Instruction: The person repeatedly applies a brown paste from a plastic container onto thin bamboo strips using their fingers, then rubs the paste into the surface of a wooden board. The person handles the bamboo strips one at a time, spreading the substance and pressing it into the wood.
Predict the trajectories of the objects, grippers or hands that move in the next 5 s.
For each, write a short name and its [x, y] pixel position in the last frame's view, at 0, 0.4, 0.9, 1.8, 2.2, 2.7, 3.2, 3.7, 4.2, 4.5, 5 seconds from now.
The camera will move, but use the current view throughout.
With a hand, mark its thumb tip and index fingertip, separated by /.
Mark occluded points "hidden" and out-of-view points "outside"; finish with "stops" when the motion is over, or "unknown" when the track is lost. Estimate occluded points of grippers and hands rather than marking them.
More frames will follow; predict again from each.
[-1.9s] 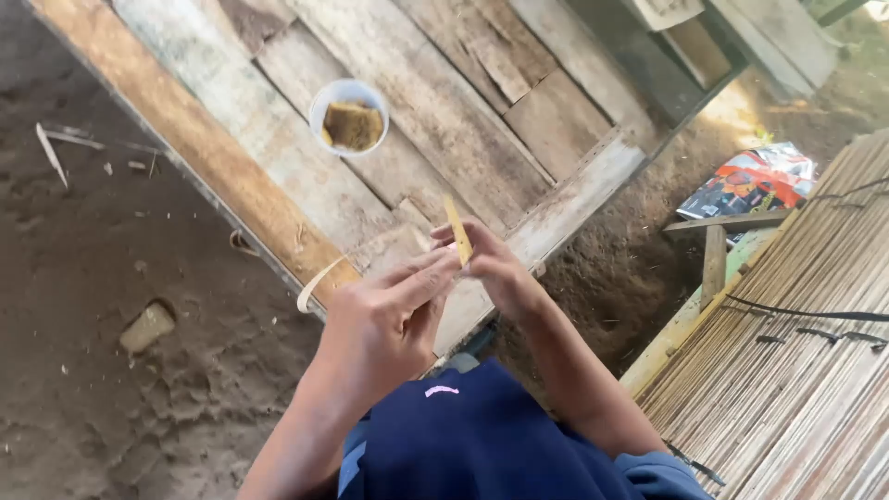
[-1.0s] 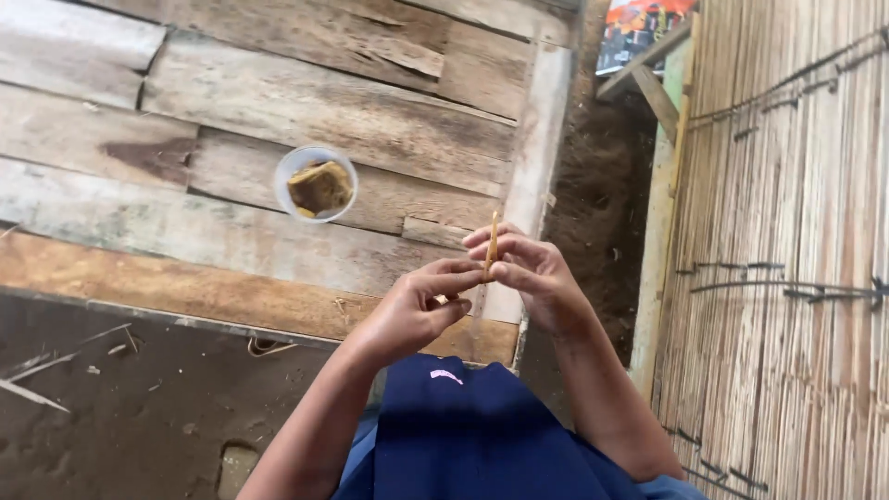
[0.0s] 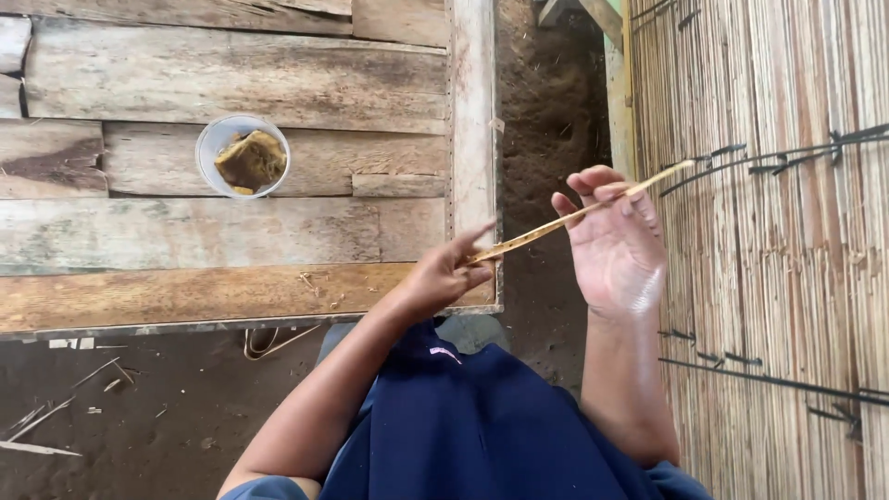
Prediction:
thin tan perforated strip: [556, 225] [570, 280] [601, 314] [484, 313] [487, 312] [466, 288] [475, 276] [477, 269] [460, 285] stops
left hand: [496, 278]/[496, 218] [437, 279]/[468, 248] [480, 345]/[495, 302] [450, 284]/[477, 251] [457, 282]/[479, 253] [462, 286]/[478, 258] [455, 274]/[486, 258] [467, 288]/[473, 277] [451, 289]/[451, 284] stops
right hand: [623, 205]/[600, 195] [658, 268]/[648, 256] [759, 285]/[749, 275] [473, 266]/[472, 276] [477, 271]/[470, 280] [471, 262]/[466, 266] [490, 268]/[487, 256] [495, 249]/[495, 238] [474, 248]/[478, 240] [471, 249]/[482, 236] [460, 254]/[516, 219]

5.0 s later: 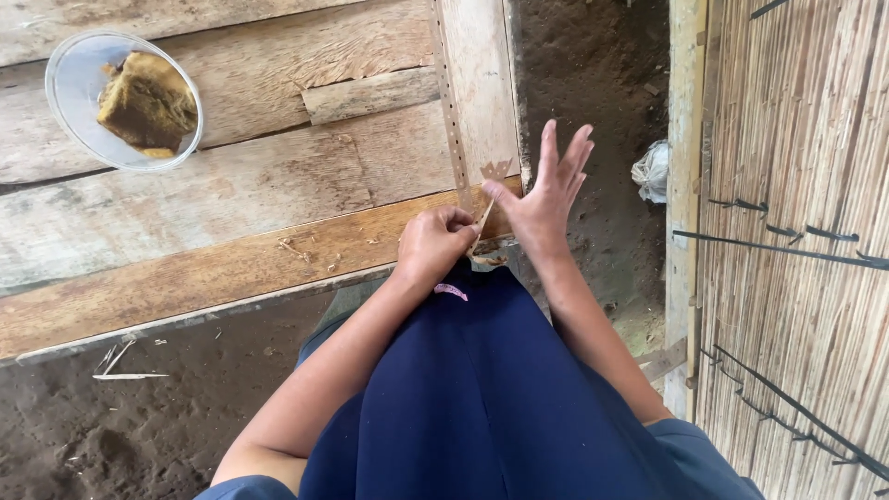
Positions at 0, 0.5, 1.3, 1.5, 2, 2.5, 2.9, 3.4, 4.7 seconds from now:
thin tan perforated strip: [482, 226] [479, 241] [517, 221] [638, 174] outside outside outside outside outside
left hand: [476, 229]/[470, 223] [471, 225]/[474, 227] [513, 228]/[519, 212] [619, 186]/[652, 159] outside outside outside outside outside
right hand: [477, 180]/[551, 118] [431, 133]/[434, 86] [515, 119]/[491, 105] [637, 151]/[615, 129] outside outside outside outside outside

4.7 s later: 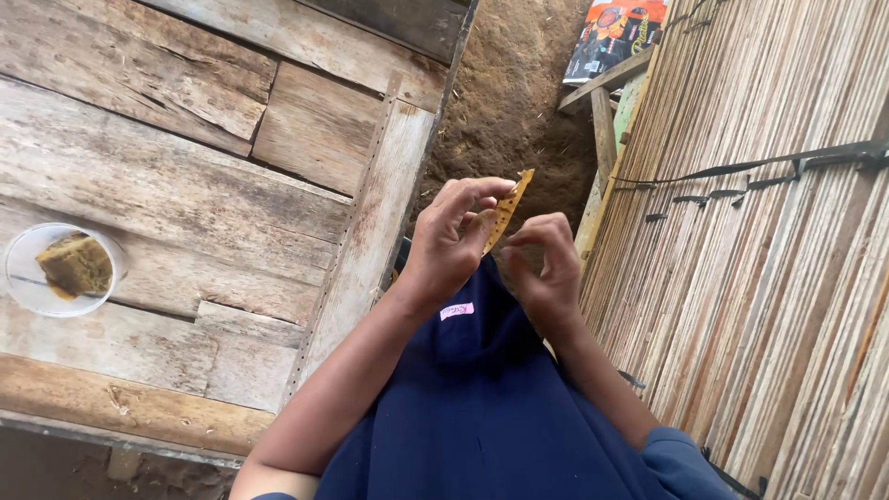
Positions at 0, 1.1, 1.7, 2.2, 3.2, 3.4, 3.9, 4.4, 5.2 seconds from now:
thin tan perforated strip: [503, 218] [514, 229] [499, 169] [477, 172] [414, 138] [415, 140] [411, 138] [414, 123] [458, 139]
left hand: [494, 213]/[507, 188] [508, 222]/[522, 205] [484, 181]/[506, 152] [468, 126]/[497, 89] [366, 128]/[405, 85] [378, 125]/[421, 90] [386, 125]/[424, 94] [389, 131]/[426, 121] [494, 282]/[497, 285]
right hand: [503, 246]/[510, 241] [489, 251]/[505, 218] [507, 202]/[511, 190] [485, 118]/[476, 117] [411, 115]/[410, 123] [413, 110]/[411, 120] [408, 111]/[401, 124] [411, 83]/[403, 81] [485, 86]/[472, 60]

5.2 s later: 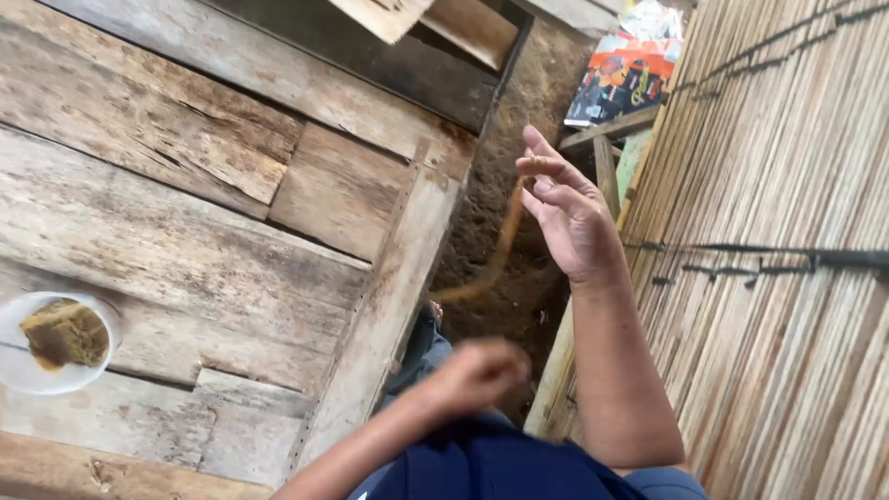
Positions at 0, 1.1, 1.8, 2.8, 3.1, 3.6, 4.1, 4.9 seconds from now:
thin tan perforated strip: [506, 243] [421, 202] [423, 196] [412, 189] [413, 203] [399, 242] [389, 278] outside
left hand: [524, 373]/[526, 375] [422, 201]/[420, 216] [422, 196]/[417, 209] [412, 200]/[419, 204] [414, 208]/[415, 218] [396, 254]/[398, 243] [396, 309]/[393, 275] outside
right hand: [537, 194]/[526, 168] [448, 169]/[453, 161] [445, 159]/[505, 123] [402, 105]/[410, 66] [410, 92]/[425, 53] [410, 100]/[414, 60] [415, 179]/[403, 162] outside

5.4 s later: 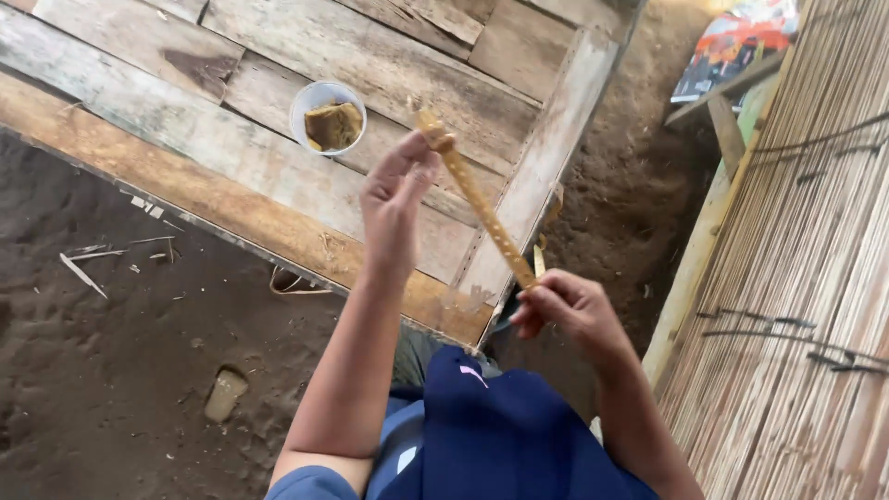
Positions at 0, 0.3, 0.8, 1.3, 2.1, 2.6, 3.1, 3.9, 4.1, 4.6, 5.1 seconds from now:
thin tan perforated strip: [495, 229] [413, 247] [366, 245] [363, 243] [367, 241] [368, 239] [365, 233] [361, 235] [359, 234] [344, 221] [395, 271]
left hand: [438, 159]/[441, 132] [390, 151]/[389, 145] [399, 153]/[401, 152] [402, 155]/[405, 137] [413, 165]/[410, 156] [412, 162]/[410, 150] [408, 144]/[414, 140] [400, 178]/[417, 155] [397, 185]/[415, 155] [394, 193]/[413, 153] [390, 199]/[411, 145]
right hand: [531, 293]/[523, 302] [422, 298]/[417, 308] [350, 266]/[344, 273] [343, 267]/[333, 277] [353, 257]/[342, 267] [357, 254]/[348, 263] [351, 251]/[343, 262] [351, 250]/[344, 261] [348, 248]/[340, 258] [326, 233]/[327, 239] [316, 241]/[313, 248]

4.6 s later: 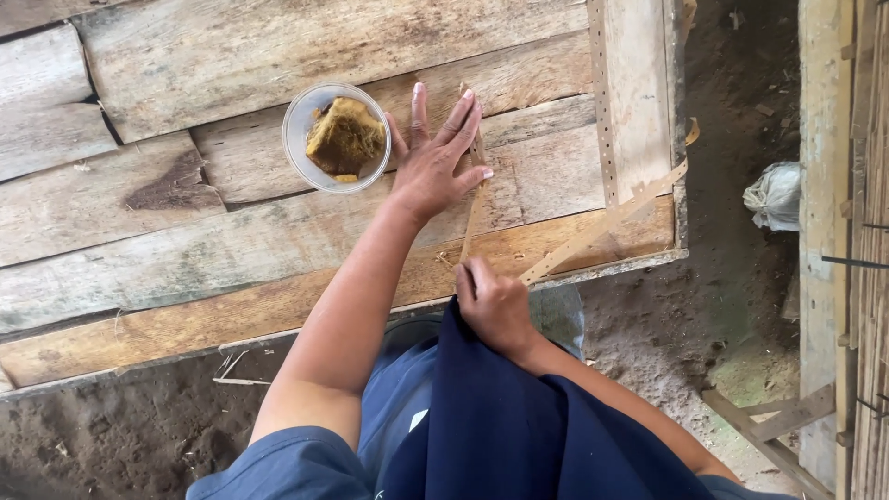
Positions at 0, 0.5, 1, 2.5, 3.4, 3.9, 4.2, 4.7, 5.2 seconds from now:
thin tan perforated strip: [468, 243] [567, 254] [630, 230] [653, 203] [539, 249] [584, 244] [400, 189] [301, 144] [236, 121]
left hand: [494, 170]/[476, 104] [494, 180]/[471, 96] [554, 63]/[542, 2] [544, 83]/[549, 29] [548, 237]/[540, 213] [595, 267]/[618, 272] [222, 145]/[216, 132] [269, 124]/[260, 111] [212, 112]/[207, 102]
right hand: [460, 269]/[465, 274] [460, 286]/[462, 294] [553, 259]/[551, 275] [599, 232]/[588, 244] [529, 265]/[518, 239] [563, 177]/[522, 165] [475, 231]/[478, 238] [330, 164]/[297, 81] [348, 142]/[337, 132]

